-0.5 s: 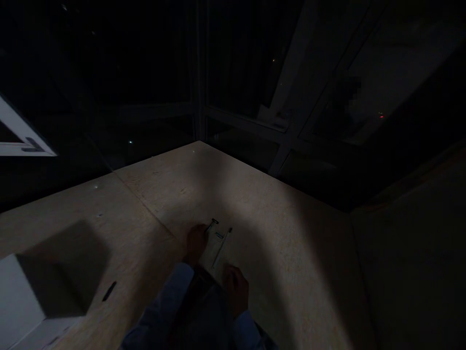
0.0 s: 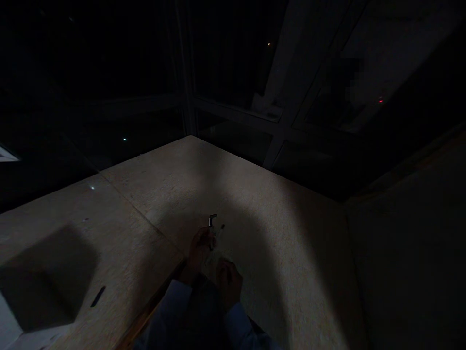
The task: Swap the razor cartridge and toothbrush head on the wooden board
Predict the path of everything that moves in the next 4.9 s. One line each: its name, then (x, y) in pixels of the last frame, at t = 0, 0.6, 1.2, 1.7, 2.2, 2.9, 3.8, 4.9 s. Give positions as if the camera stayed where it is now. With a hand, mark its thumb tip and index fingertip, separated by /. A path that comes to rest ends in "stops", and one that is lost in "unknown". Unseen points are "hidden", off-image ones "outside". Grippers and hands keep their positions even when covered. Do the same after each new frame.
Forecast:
metal razor handle: (211, 231) (248, 267) (271, 282) (265, 281) (264, 284) (272, 303) (272, 309) (270, 303)
dark razor cartridge: (213, 216) (259, 255) (281, 266) (275, 270) (277, 275) (286, 302) (287, 312) (328, 322)
left hand: (211, 234)/(211, 232) (252, 257)/(254, 266) (275, 274)/(276, 282) (269, 273)/(269, 284) (270, 275)/(269, 289) (277, 297)/(273, 306) (280, 307)/(277, 309) (279, 300)/(268, 307)
right hand: (222, 266)/(218, 261) (289, 298)/(283, 290) (292, 311)/(290, 295) (292, 314)/(290, 296) (297, 310)/(295, 299) (284, 314)/(283, 293) (286, 324)/(282, 298) (324, 330)/(323, 307)

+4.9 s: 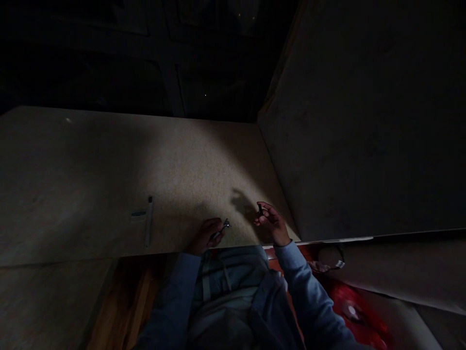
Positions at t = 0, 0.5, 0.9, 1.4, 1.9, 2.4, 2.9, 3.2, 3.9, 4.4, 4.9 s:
metal razor handle: (220, 230) (215, 220) (223, 219) (248, 212) (226, 213) stops
dark razor cartridge: (261, 210) (267, 212) (266, 218) (267, 220) (263, 218) (261, 220) (261, 221) (259, 221) (236, 210) (235, 211) (239, 212)
white toothbrush: (149, 222) (149, 222) (149, 222) (149, 222) (149, 222) (148, 211) (165, 209) (178, 206) (185, 216) (206, 214) (220, 215)
blue cartridge in clear case: (138, 214) (138, 214) (138, 214) (138, 214) (138, 214) (147, 210) (157, 206) (162, 204) (176, 203) stops
left hand: (223, 223)/(221, 234) (215, 214)/(218, 221) (224, 213)/(224, 215) (253, 203)/(250, 210) (229, 204)/(229, 207) (154, 209)/(135, 206) (168, 208)/(156, 203) (183, 207)/(173, 200) (182, 232)/(186, 229) (214, 228)/(210, 224) (219, 226)/(222, 224)
right hand: (259, 217)/(257, 204) (264, 219)/(265, 207) (261, 224)/(265, 213) (261, 225)/(264, 214) (260, 225)/(263, 213) (258, 226)/(262, 214) (257, 228)/(261, 215) (256, 227)/(260, 215) (233, 216)/(236, 205) (230, 220)/(232, 207) (238, 219)/(237, 206)

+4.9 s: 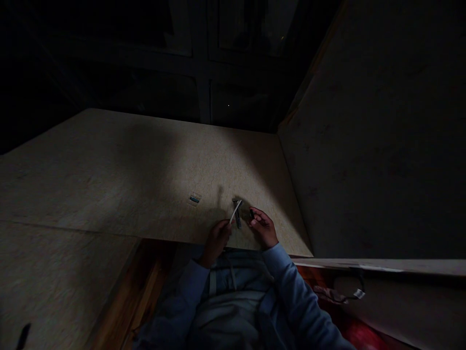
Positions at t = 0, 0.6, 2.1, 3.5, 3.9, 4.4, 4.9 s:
white toothbrush: (234, 215) (242, 219) (240, 218) (242, 220) (244, 223) (242, 219) (243, 219)
left hand: (232, 224)/(234, 224) (236, 229)/(240, 223) stops

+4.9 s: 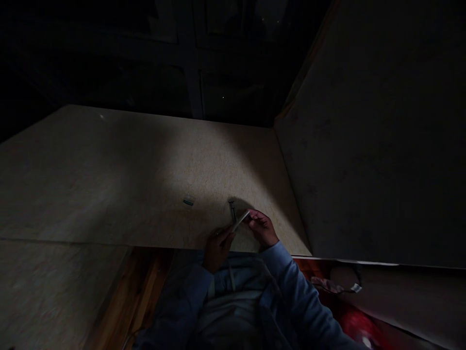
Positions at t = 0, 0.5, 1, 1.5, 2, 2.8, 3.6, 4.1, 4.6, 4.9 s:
dark razor cartridge: (248, 218) (249, 218) (247, 217) (249, 219) (248, 218) (241, 223) (238, 230) (240, 232) (247, 219) (246, 219)
white toothbrush: (240, 222) (240, 223) (238, 221) (242, 227) (234, 220) (233, 215) (226, 214) (225, 213) (227, 212) (236, 218)
left hand: (233, 234)/(236, 227) (233, 235)/(237, 228) (232, 233)/(235, 225) (233, 238)/(238, 233) (230, 231)/(232, 228) (239, 223)/(236, 231) (234, 222)/(234, 228) (234, 223)/(232, 220) (225, 220)/(233, 224) (231, 227)/(236, 225)
right hand: (249, 223)/(247, 211) (249, 224)/(247, 212) (250, 225)/(246, 213) (250, 226)/(246, 213) (250, 226)/(246, 214) (235, 230)/(238, 219) (237, 236)/(234, 226) (233, 241)/(230, 225) (247, 224)/(245, 215) (249, 224)/(246, 216)

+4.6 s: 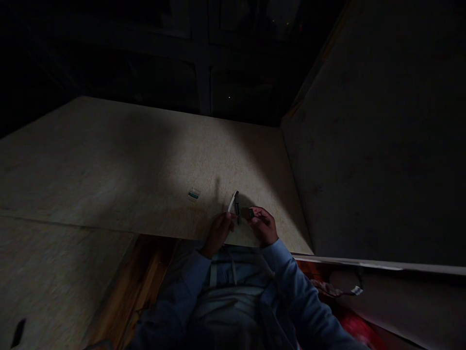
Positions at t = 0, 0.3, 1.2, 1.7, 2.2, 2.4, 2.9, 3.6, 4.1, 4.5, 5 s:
white toothbrush: (231, 206) (240, 212) (241, 217) (242, 223) (239, 215) (241, 218) (240, 219) (243, 223) (243, 223) (241, 218) (241, 217)
left hand: (229, 213)/(237, 219) (235, 220)/(239, 219) (233, 228)/(237, 219) (234, 233)/(239, 225) (234, 225)/(237, 219) (234, 228)/(238, 221) (234, 229)/(238, 221) (235, 232)/(238, 226) (235, 234)/(240, 227) (234, 228)/(237, 221) (234, 226)/(237, 220)

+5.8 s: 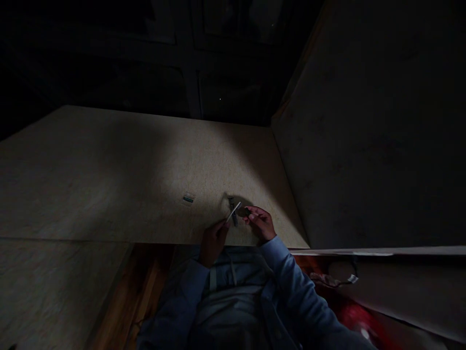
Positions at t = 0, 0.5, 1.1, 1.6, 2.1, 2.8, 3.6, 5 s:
dark razor cartridge: (246, 212) (245, 212) (246, 212) (249, 216) (271, 236) (300, 233) (291, 217) (286, 222)
white toothbrush: (232, 214) (229, 214) (227, 214) (222, 215) (224, 214) (261, 214) (270, 213) (267, 221)
left hand: (228, 224)/(231, 222) (225, 224)/(229, 228) (223, 225)/(226, 233) (222, 226)/(223, 219) (222, 226)/(223, 214) (259, 223)/(260, 211) (274, 220)/(269, 214) (190, 208)/(181, 196)
right hand: (249, 216)/(245, 209) (245, 217)/(243, 210) (247, 218)/(245, 211) (251, 216)/(250, 209) (268, 238)/(272, 224) (292, 230)/(293, 220) (287, 217)/(279, 214) (210, 230)/(206, 227)

